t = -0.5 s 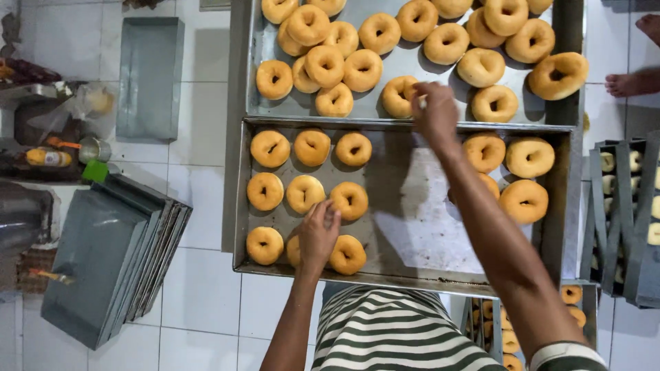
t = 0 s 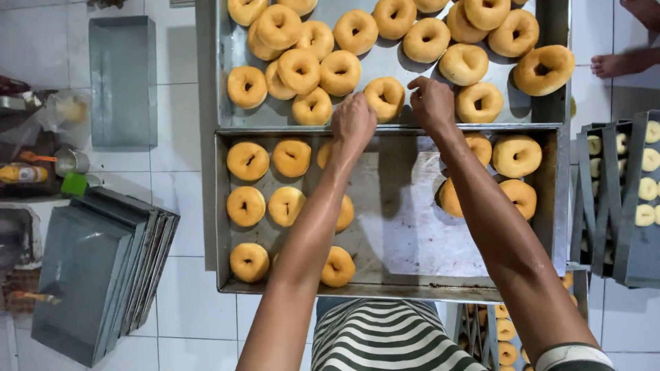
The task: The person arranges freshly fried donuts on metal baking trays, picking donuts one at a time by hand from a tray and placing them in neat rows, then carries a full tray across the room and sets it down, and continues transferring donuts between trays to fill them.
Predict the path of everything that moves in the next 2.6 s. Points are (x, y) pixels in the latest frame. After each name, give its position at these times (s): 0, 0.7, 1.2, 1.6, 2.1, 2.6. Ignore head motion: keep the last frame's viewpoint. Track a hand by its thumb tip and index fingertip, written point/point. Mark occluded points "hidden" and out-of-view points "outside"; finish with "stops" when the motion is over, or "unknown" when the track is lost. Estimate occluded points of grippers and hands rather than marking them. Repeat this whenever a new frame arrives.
golden fried donut: (384, 99) (391, 103) (390, 194) (413, 245) (449, 262) (476, 267)
left hand: (374, 106)/(366, 102) (370, 112)/(362, 104) (371, 203)/(367, 196) (394, 250)/(389, 242) (430, 264)/(425, 252) (452, 270)/(449, 256)
right hand: (414, 94)/(410, 85) (419, 100)/(418, 90) (412, 189)/(410, 176) (434, 246)/(433, 235) (473, 254)/(474, 243) (516, 257)/(515, 247)

